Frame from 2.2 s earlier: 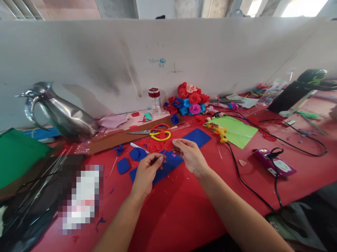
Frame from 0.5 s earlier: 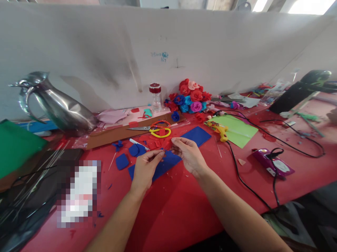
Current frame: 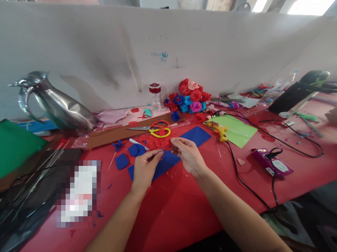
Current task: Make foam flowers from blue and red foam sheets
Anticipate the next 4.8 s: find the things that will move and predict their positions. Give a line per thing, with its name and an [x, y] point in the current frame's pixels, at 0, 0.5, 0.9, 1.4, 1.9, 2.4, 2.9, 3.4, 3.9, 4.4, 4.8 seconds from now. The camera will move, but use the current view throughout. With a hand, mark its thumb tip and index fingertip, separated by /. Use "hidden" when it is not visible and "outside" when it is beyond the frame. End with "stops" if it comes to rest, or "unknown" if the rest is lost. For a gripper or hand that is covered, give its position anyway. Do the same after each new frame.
right hand: [171, 139]/[171, 142] [170, 140]/[171, 143] [170, 141]/[170, 144] [169, 141]/[171, 143] [169, 141]/[170, 143] [170, 141]/[169, 143] [170, 142]/[169, 144] [168, 142]/[169, 144] [173, 139]/[173, 140] [164, 148]/[163, 148] [162, 151]/[162, 152]

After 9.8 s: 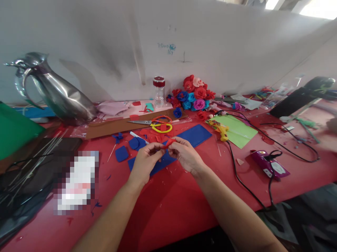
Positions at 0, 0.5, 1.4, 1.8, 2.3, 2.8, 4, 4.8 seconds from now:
red foam flower bud on a thin stick: [169, 143] [169, 141] [165, 141] stops

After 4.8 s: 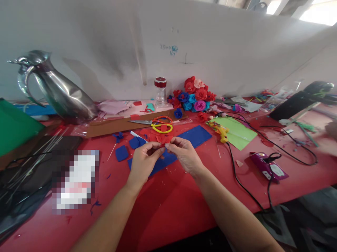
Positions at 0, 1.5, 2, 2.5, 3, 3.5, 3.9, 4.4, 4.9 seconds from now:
red foam flower bud on a thin stick: [163, 141] [163, 134] [159, 138] stops
left hand: [167, 149]/[166, 148] [162, 146]/[159, 143] [162, 146]/[158, 146] [161, 145]/[160, 146] [163, 145]/[162, 146] [161, 144]/[158, 146] [164, 146]/[161, 146] [164, 145]/[162, 145] [164, 146]/[164, 142]
right hand: [166, 145]/[167, 147] [162, 145]/[161, 148] [159, 149]/[160, 151] [159, 149]/[161, 153] [161, 150]/[159, 153] stops

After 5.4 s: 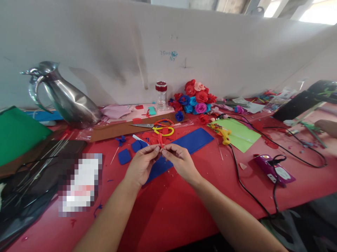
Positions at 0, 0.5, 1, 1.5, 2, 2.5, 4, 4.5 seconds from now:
red foam flower bud on a thin stick: [160, 141] [159, 142] [159, 144] [152, 151] [155, 146] [156, 145] [158, 146] [159, 144]
left hand: [162, 148]/[160, 147] [162, 148]/[158, 147] [148, 140]/[149, 142] [153, 144]/[150, 148] [162, 153]/[159, 150] [160, 151]/[157, 148] [164, 151]/[161, 151] [163, 150]/[162, 149]
right hand: [162, 151]/[162, 155] [161, 153]/[163, 156] [161, 154]/[161, 157] [157, 162]/[156, 163] [160, 157]/[161, 160] [162, 154]/[160, 157] stops

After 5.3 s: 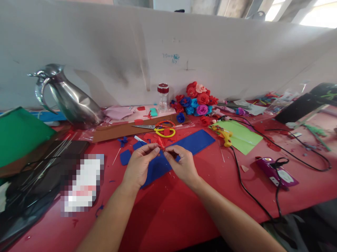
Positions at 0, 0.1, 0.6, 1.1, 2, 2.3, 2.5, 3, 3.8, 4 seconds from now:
left hand: [163, 150]/[159, 147] [162, 149]/[159, 148] [164, 149]/[163, 148] [165, 150]/[164, 149] [163, 149]/[165, 149] [165, 149]/[165, 147] [164, 149]/[161, 151] [164, 149]/[167, 150] [165, 149]/[167, 151] [167, 150]/[168, 148]

